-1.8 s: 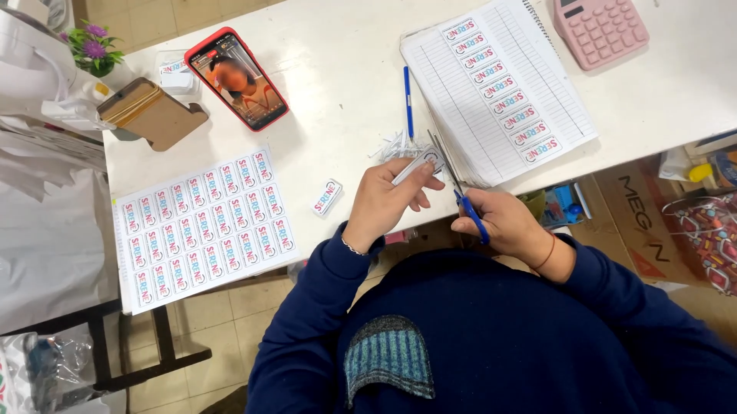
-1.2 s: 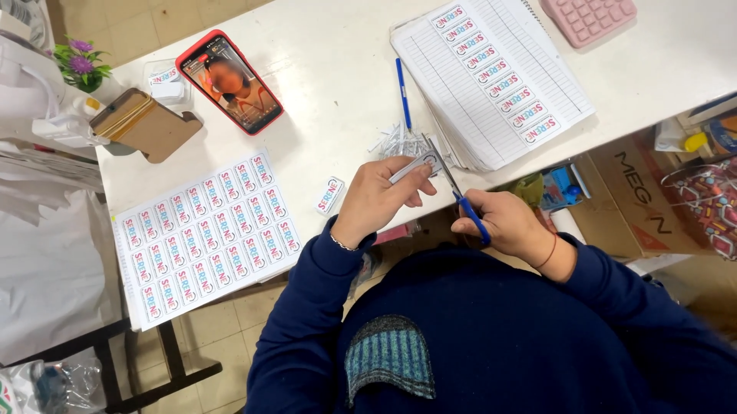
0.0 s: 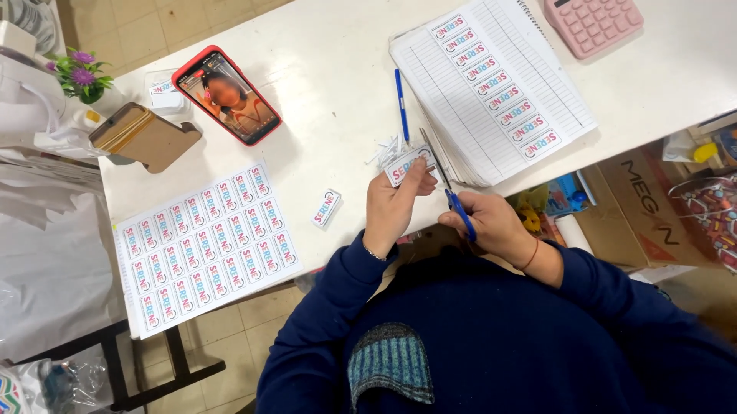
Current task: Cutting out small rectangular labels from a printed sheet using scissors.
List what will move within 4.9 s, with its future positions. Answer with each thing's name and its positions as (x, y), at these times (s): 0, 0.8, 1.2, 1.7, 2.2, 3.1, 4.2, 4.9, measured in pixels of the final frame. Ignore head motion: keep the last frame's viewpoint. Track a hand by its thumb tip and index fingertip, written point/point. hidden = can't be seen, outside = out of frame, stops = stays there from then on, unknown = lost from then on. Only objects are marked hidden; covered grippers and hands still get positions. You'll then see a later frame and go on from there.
blue-handled scissors: (450, 193) (466, 187) stops
small SERENE label: (410, 166) (430, 172) (434, 170) (433, 161) (433, 159) (431, 155) (430, 157) (444, 162)
left hand: (419, 162)/(429, 169) (442, 170)/(447, 184) (447, 169)/(453, 179) (441, 163)/(447, 173) (440, 161)/(445, 168) (433, 156)/(437, 174) (426, 153)/(428, 176) (440, 159)/(441, 179)
right hand: (442, 218)/(458, 225) (466, 218)/(474, 211) (469, 216)/(476, 207) (472, 215)/(483, 207) (475, 216)/(485, 208) (475, 222)/(491, 211) (472, 224)/(492, 216) (469, 219)/(484, 213)

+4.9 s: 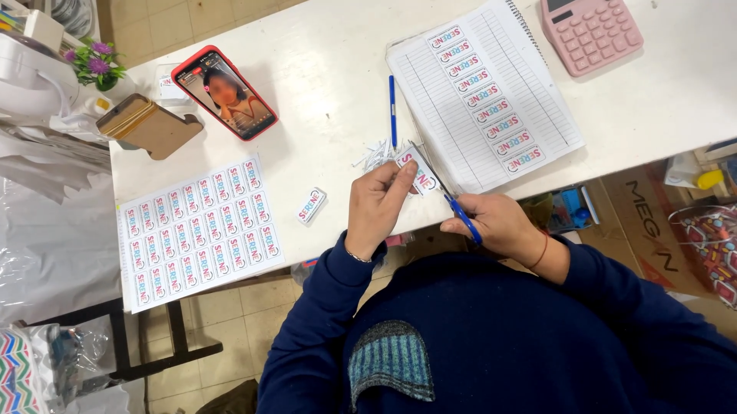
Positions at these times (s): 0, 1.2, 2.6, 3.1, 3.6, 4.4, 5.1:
right hand: (443, 227)/(461, 223) (432, 216)/(452, 225) (439, 218)/(451, 215) (439, 217)/(449, 212) (438, 215)/(450, 211) (445, 223)/(462, 212) (445, 220)/(454, 211)

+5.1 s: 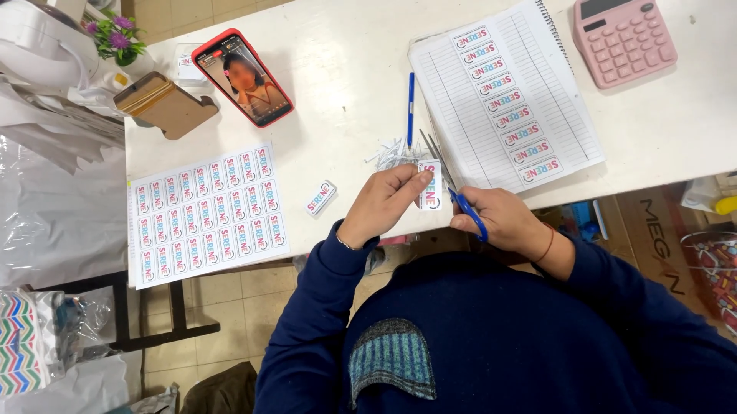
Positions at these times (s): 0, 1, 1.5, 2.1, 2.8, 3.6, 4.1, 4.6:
small SERENE label: (430, 185) (424, 189) (425, 174) (418, 170) (414, 165) (416, 162) (421, 176) (413, 171)
left hand: (428, 177)/(427, 194) (425, 179)/(412, 200) (423, 164)/(433, 170) (425, 165)/(431, 172) (427, 166)/(427, 175) (421, 171)/(430, 168) (431, 171)/(438, 175) (423, 167)/(427, 181)
right hand: (452, 223)/(461, 214) (455, 226)/(474, 214) (451, 222)/(469, 214) (452, 224)/(469, 216) (452, 223)/(477, 217) (445, 214)/(461, 218) (444, 218)/(457, 214) (447, 217)/(471, 211)

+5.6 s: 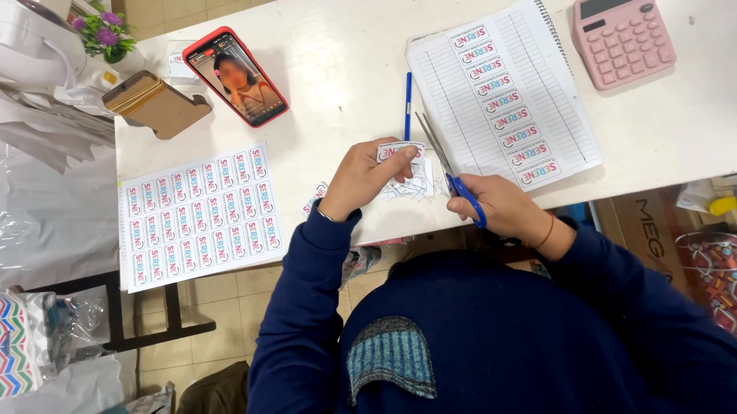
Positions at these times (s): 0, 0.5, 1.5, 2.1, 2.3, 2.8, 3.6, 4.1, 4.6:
blue-handled scissors: (453, 181) (446, 179) (450, 184) (462, 203) (464, 203) (465, 202) stops
small SERENE label: (400, 153) (413, 155) (412, 168) (426, 167) (428, 166) (430, 165) stops
left hand: (412, 151)/(414, 165) (422, 150)/(429, 163) (415, 170)/(417, 175) (430, 169)/(420, 183) (433, 168)/(424, 181) (433, 167)/(421, 182) (438, 166)/(425, 183) (437, 167)/(424, 182) (439, 166)/(429, 179)
right hand: (448, 204)/(461, 203) (440, 204)/(448, 204) (446, 212)/(450, 218) (458, 235)/(467, 225) (459, 232)/(470, 225) (460, 231)/(470, 221) (456, 224)/(474, 220) (462, 227)/(472, 221) (457, 221)/(480, 219)

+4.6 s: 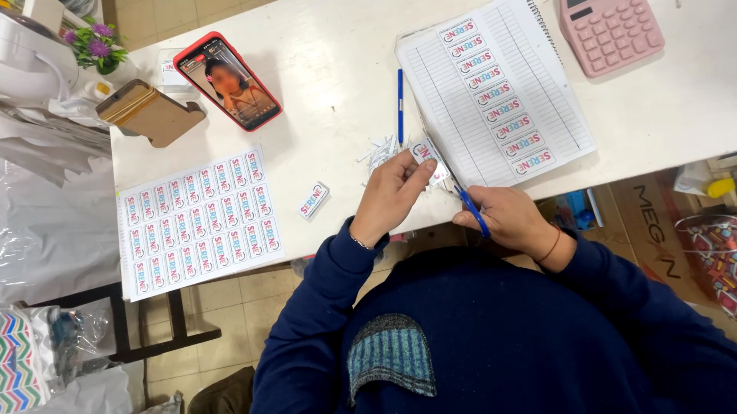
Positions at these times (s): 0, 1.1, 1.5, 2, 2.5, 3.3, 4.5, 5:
blue-handled scissors: (462, 193) (464, 171) (441, 163) (389, 172) (378, 172) (330, 172) (350, 169) (568, 93)
small SERENE label: (428, 162) (428, 167) (412, 216) (356, 215) (341, 215) (324, 198) hidden (321, 196)
left hand: (432, 164)/(423, 177) (430, 169)/(424, 185) (410, 227)/(402, 237) (343, 226)/(349, 220) (327, 226)/(337, 235) (327, 210)/(305, 192) (343, 207)/(332, 195) (493, 180)/(486, 151)
right hand: (454, 218)/(476, 214) (454, 196)/(459, 202) (410, 205)/(414, 195) (367, 211)/(378, 201) (354, 211)/(365, 204) (328, 195)/(347, 181) (346, 195)/(366, 178) (546, 125)/(562, 97)

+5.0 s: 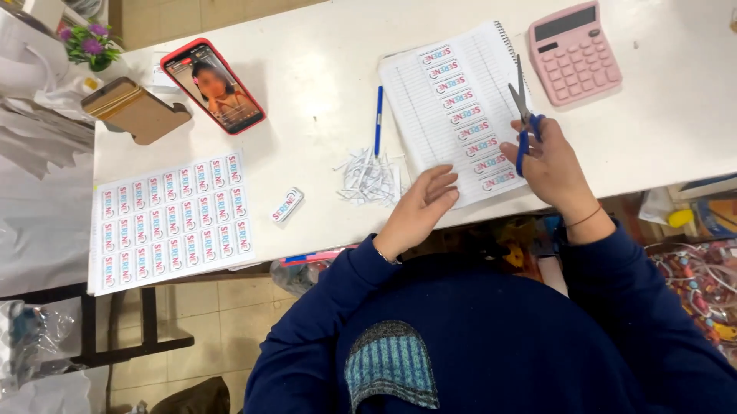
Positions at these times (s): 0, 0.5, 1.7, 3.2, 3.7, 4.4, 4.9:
blue-handled scissors: (526, 121) (550, 137) (541, 204) (533, 194) (525, 190) (514, 207) (504, 199)
strip of SERENE labels: (468, 118) (468, 118) (525, 95) (531, 93) (526, 79) (508, 96) (508, 96)
small SERENE label: hidden hidden hidden hidden (494, 187) (455, 140) (447, 161)
left hand: (452, 195)/(450, 169) (491, 178)/(486, 155) (489, 203)/(505, 174) (488, 189)/(505, 161) (480, 185)/(495, 148) (439, 156)/(436, 150) (452, 184)/(448, 164)
right hand: (504, 148)/(522, 125) (527, 163)/(527, 147) (561, 242)/(578, 217) (547, 225)/(550, 206) (531, 214)/(562, 217) (523, 228)/(530, 238) (509, 223)/(513, 228)

